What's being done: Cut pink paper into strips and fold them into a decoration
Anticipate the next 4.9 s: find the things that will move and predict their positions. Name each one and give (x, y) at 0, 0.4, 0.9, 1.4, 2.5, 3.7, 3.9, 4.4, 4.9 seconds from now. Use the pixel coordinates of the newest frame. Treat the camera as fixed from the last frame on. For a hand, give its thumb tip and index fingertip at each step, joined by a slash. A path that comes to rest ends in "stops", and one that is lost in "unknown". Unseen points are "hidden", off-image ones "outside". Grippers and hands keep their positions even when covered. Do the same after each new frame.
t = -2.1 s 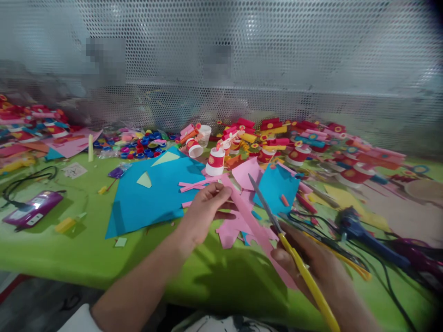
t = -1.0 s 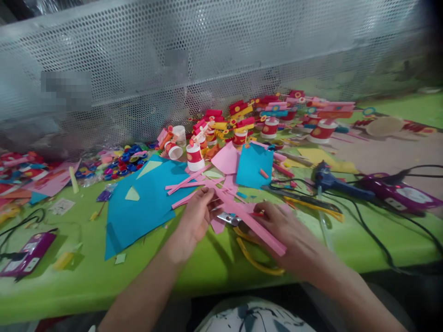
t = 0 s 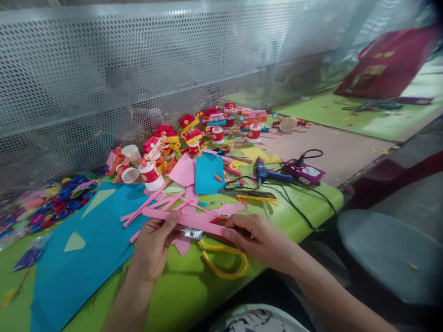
long folded pink paper strip: (184, 220) (204, 200) (242, 189) (224, 188) stops
large blue paper sheet: (87, 247) (87, 247) (87, 247) (87, 247) (87, 247) (76, 242) (76, 236) (68, 235) (66, 236)
left hand: (181, 214)/(180, 213) (161, 204)/(162, 203) (173, 207)/(175, 206) (172, 207)/(174, 207) (110, 255)/(109, 244) (100, 249)/(103, 247) (95, 242)/(99, 243) (111, 238)/(105, 220) (112, 238)/(117, 229)
right hand: (221, 228)/(229, 240) (235, 212)/(237, 223) (228, 205)/(229, 194) (208, 207)/(203, 188) (211, 267)/(203, 265) (213, 266)/(207, 260) stops

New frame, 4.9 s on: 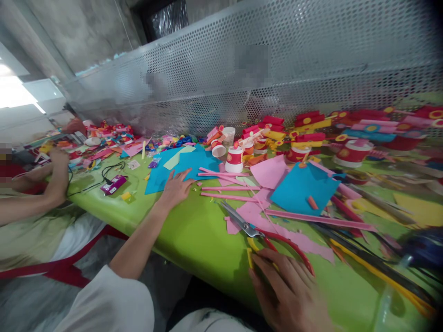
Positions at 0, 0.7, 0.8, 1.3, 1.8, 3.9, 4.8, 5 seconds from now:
large pink paper sheet: hidden hidden hidden hidden hidden (155, 157) (232, 219) (231, 226)
large blue paper sheet: (176, 167) (176, 167) (176, 167) (176, 166) (173, 167) (174, 175) stops
left hand: (191, 185)/(195, 183) (191, 184)/(193, 182) (192, 185)/(196, 181) (187, 186)/(192, 180) (187, 181)/(191, 180) (135, 113)/(131, 130) (247, 270)/(254, 258) (243, 280)/(245, 261)
right hand: (255, 267)/(252, 257) (257, 268)/(253, 257) (257, 268)/(253, 256) (256, 268)/(252, 256) (255, 268)/(252, 256) (256, 270)/(253, 260) (267, 266)/(255, 250) (263, 266)/(251, 255)

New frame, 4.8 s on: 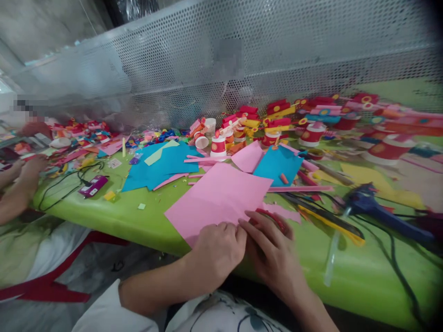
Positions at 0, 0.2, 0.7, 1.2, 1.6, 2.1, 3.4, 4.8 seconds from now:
scissors with red and yellow handles: (271, 217) (271, 217) (271, 217) (245, 213) (265, 217) (282, 211) (286, 213) (286, 213)
large pink paper sheet: (219, 201) (218, 206) (214, 218) (203, 179) (195, 168) (216, 186) (222, 197) (222, 199)
left hand: (234, 242)/(240, 231) (231, 248)/(232, 233) (169, 231)/(184, 221) (177, 202)/(181, 194) (171, 194)/(169, 197) (186, 208)/(192, 200) (193, 223)/(191, 230) (190, 228)/(183, 234)
right hand: (250, 234)/(239, 222) (247, 234)/(237, 227) (248, 245)/(246, 240) (258, 251)/(268, 257) (276, 257)/(287, 269) (277, 239)/(289, 234) (258, 236)/(258, 236) (254, 231)/(264, 239)

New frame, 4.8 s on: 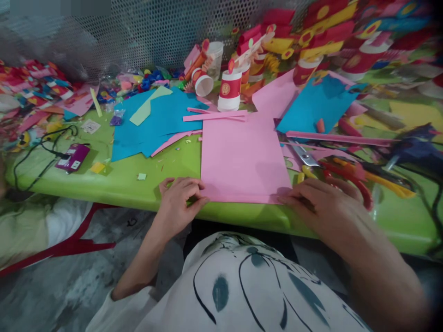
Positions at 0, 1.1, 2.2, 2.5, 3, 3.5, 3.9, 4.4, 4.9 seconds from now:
large pink paper sheet: (242, 160) (248, 160) (252, 161) (251, 160) (236, 154) stops
left hand: (206, 196)/(198, 203) (198, 206)/(230, 199) (260, 231)/(271, 196) (251, 225)/(268, 194) (238, 222)/(243, 193) (245, 231)/(254, 191) (241, 227)/(255, 190) (245, 228)/(250, 190) (230, 221)/(214, 186)
right hand: (286, 194)/(291, 199) (294, 196)/(285, 193) (324, 221)/(311, 213) (288, 219)/(276, 204) (244, 211)/(248, 188) (275, 213)/(281, 195) (284, 216)/(288, 202) (253, 206)/(253, 192) (251, 205)/(249, 191)

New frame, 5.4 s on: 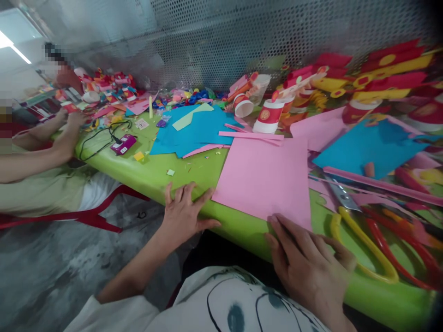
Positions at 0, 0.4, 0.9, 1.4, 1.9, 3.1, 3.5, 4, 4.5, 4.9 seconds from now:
left hand: (218, 221)/(210, 188) (250, 241)/(253, 215) (252, 239)/(256, 216) (251, 239)/(255, 214) (230, 213)/(228, 189) (216, 196)/(217, 197) (216, 197)/(217, 198) (212, 199)/(222, 197) (222, 222)/(229, 207) (231, 230)/(232, 208)
right hand: (271, 229)/(272, 217) (273, 235)/(277, 221) (359, 265)/(356, 251) (319, 232)/(310, 222) (317, 235)/(303, 226) (311, 231)/(304, 229) (310, 232)/(304, 229) (310, 231)/(306, 226) (310, 230)/(305, 230) (320, 249)/(302, 232)

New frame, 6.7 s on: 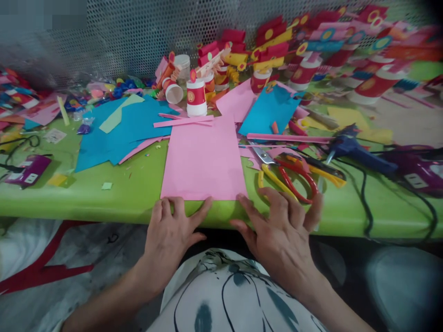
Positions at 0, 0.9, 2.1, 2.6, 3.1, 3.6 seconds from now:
right hand: (236, 215)/(244, 196) (243, 188)/(239, 189) (268, 212)/(250, 207) (218, 204)/(217, 205) (238, 217)/(234, 206) (244, 211)/(239, 203)

